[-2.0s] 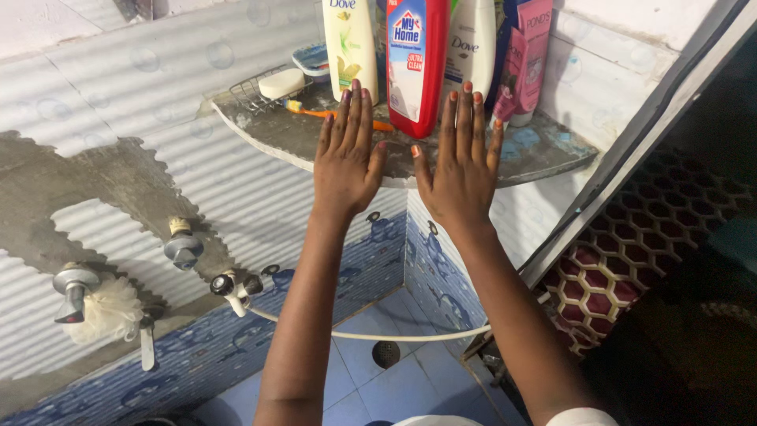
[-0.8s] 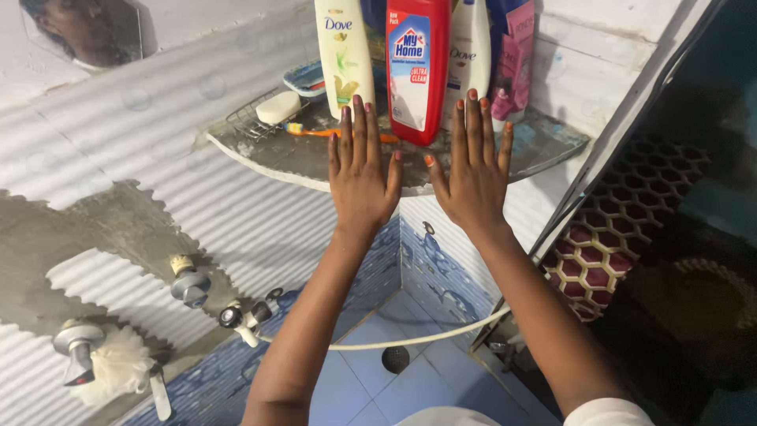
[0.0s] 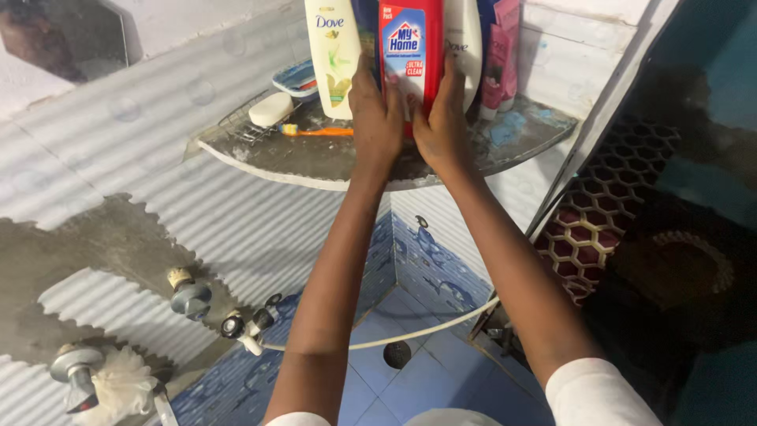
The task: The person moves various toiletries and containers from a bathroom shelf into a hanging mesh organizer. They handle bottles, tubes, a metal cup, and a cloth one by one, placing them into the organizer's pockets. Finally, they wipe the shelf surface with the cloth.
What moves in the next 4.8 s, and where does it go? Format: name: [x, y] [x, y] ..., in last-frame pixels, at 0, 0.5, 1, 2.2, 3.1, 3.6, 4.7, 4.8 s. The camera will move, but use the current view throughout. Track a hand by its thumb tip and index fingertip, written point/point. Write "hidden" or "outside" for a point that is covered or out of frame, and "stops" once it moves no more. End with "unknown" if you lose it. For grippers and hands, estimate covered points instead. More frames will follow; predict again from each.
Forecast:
red My Home cleaner bottle: [409, 62] [413, 71] [531, 103] [610, 191] [595, 177] [611, 167] [598, 158] [598, 158]
left hand: [391, 77]/[362, 51] [395, 81]/[387, 77] [526, 116]/[502, 85] [611, 193]/[604, 179] [603, 168]/[596, 154] [623, 180]/[613, 157] [393, 150]/[375, 116] [370, 141]/[354, 110]
right hand: [414, 98]/[447, 53] [427, 104]/[445, 65] [540, 151]/[555, 116] [616, 199]/[629, 181] [607, 179]/[619, 168] [628, 172]/[662, 138] [415, 144]/[417, 94] [391, 133]/[395, 81]

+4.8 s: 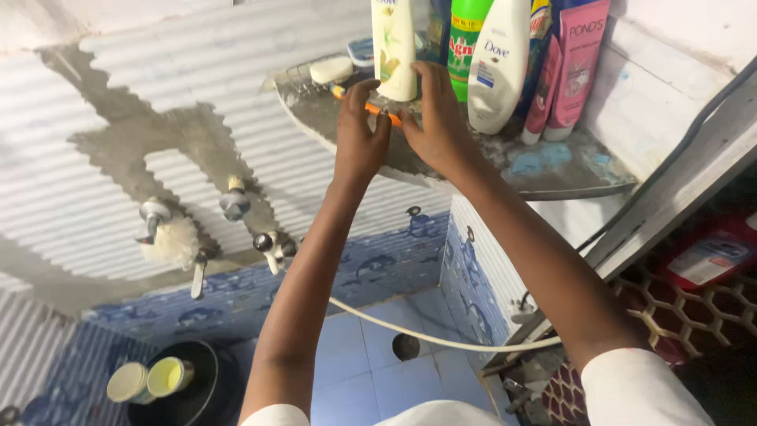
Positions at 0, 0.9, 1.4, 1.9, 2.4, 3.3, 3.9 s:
cream Dove bottle with green leaf print: [394, 40] [393, 16] [397, 32] [398, 62] [501, 128] outside [719, 288]
left hand: [382, 114]/[376, 80] [394, 70]/[375, 41] [392, 61]/[375, 34] [389, 87]/[375, 55] [476, 172]/[465, 135] [748, 321]/[746, 275] [698, 296]/[698, 272]
right hand: [402, 112]/[414, 64] [399, 74]/[414, 45] [409, 70]/[418, 48] [408, 107]/[421, 75] [501, 196]/[507, 169] outside [699, 310]/[720, 306]

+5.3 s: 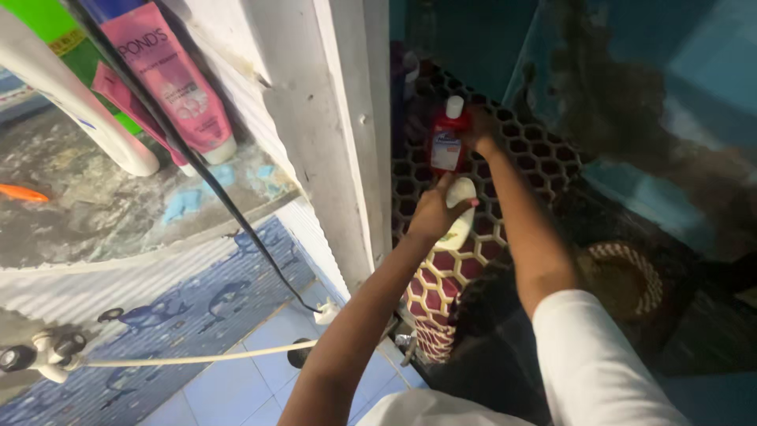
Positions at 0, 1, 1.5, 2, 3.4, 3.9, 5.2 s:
cream Dove bottle with green leaf print: [457, 215] [463, 205] [452, 175] [449, 157] stops
white Dove bottle with blue cap: [80, 104] [80, 104] [80, 104] [80, 104] [80, 104] [107, 77] [339, 208]
left hand: [478, 202]/[458, 172] [476, 202]/[449, 180] [463, 218]/[434, 205] [448, 228]/[424, 207] [66, 189]/[45, 167] [129, 127]/[78, 83] [302, 252]/[283, 188]
right hand: [450, 131]/[455, 110] [461, 200]/[451, 179] [460, 165]/[455, 144] [448, 147]/[444, 111] [106, 183]/[101, 169] [131, 129]/[121, 75] [337, 250]/[341, 192]

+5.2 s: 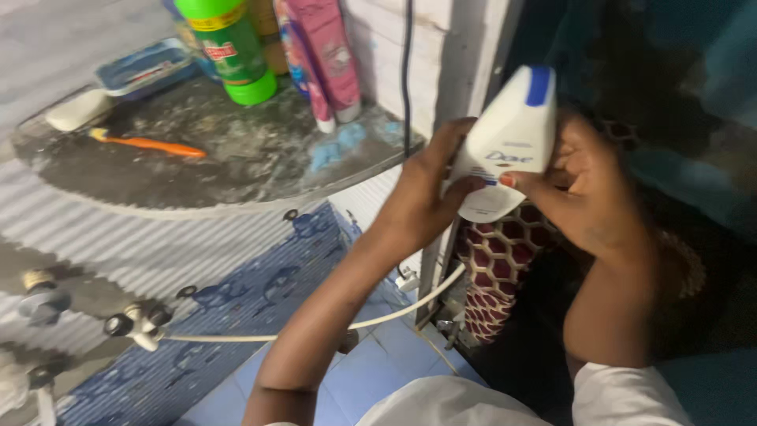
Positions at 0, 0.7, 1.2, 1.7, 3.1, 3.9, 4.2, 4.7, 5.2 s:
white Dove bottle with blue cap: [506, 146] [561, 160] [557, 145] [552, 145] [547, 136] stops
green Agni bottle with white cap: [227, 45] [227, 45] [227, 45] [227, 45] [227, 45] [230, 30] [220, 35] [219, 50] [215, 68]
left hand: [481, 182]/[479, 121] [541, 166]/[537, 147] [526, 173]/[523, 157] [524, 172]/[520, 157] [267, 112]/[252, 91] [239, 73]/[199, 36] [241, 78]/[195, 41] [247, 86]/[183, 40] [248, 123]/[185, 51]
right hand: [509, 182]/[521, 126] [563, 163]/[575, 135] [550, 142]/[563, 121] [545, 141]/[562, 120] [280, 100]/[268, 70] [230, 56]/outside [227, 61]/[250, 23] [234, 77]/[231, 34] [222, 115]/[215, 34]

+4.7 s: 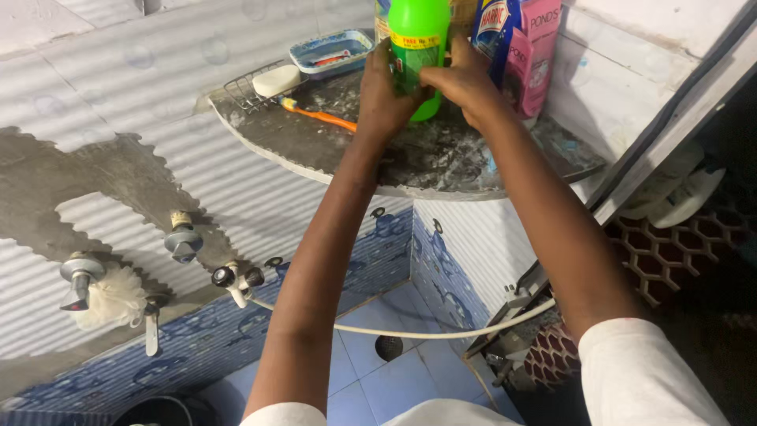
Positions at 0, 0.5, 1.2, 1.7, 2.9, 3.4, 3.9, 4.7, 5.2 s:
green Agni bottle with white cap: [419, 52] [444, 70] [575, 155] outside [628, 164] [617, 160] [612, 156] hidden hidden
left hand: [429, 89]/[390, 37] [449, 125]/[421, 49] [556, 240]/[539, 157] [724, 295]/[697, 186] [630, 193]/[626, 168] [647, 181]/[627, 155] [651, 180]/[639, 154] outside [446, 136]/[438, 113]
right hand: [424, 78]/[431, 40] [435, 112]/[456, 39] [558, 240]/[571, 184] [742, 288]/outside [635, 180]/[659, 154] [617, 167]/[630, 159] [617, 165]/[625, 158] outside [444, 140]/[437, 89]

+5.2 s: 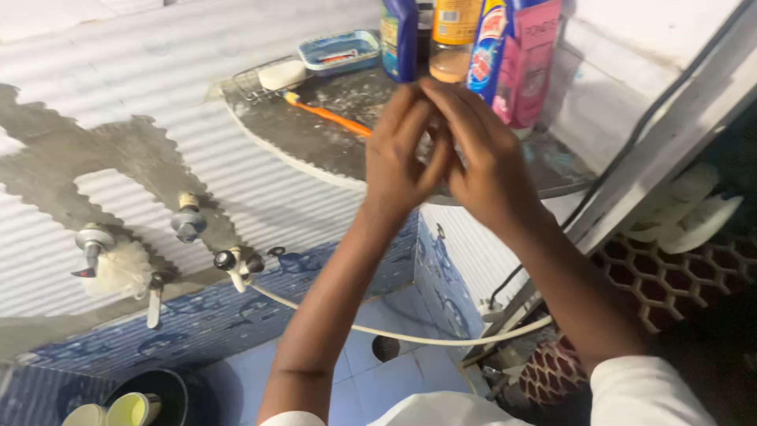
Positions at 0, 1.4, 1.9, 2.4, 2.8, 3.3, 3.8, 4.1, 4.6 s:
blue angled-neck cleaner bottle with red cap: [399, 38] [396, 44] [404, 55] [472, 83] [619, 138] outside [695, 204] [656, 217] [654, 224]
left hand: [444, 132]/[438, 110] [363, 64]/[355, 46] [393, 64]/[383, 31] [472, 91]/[453, 50] [633, 177]/[577, 112] outside [709, 218]/[686, 190] [667, 218]/[653, 184] [662, 227]/[661, 188]
right hand: [440, 135]/[432, 85] [396, 45]/[412, 3] [411, 70]/[421, 36] [487, 118]/[498, 67] [637, 200]/[674, 116] outside [694, 219]/[711, 188] [683, 203]/[663, 202] [680, 209]/[655, 211]

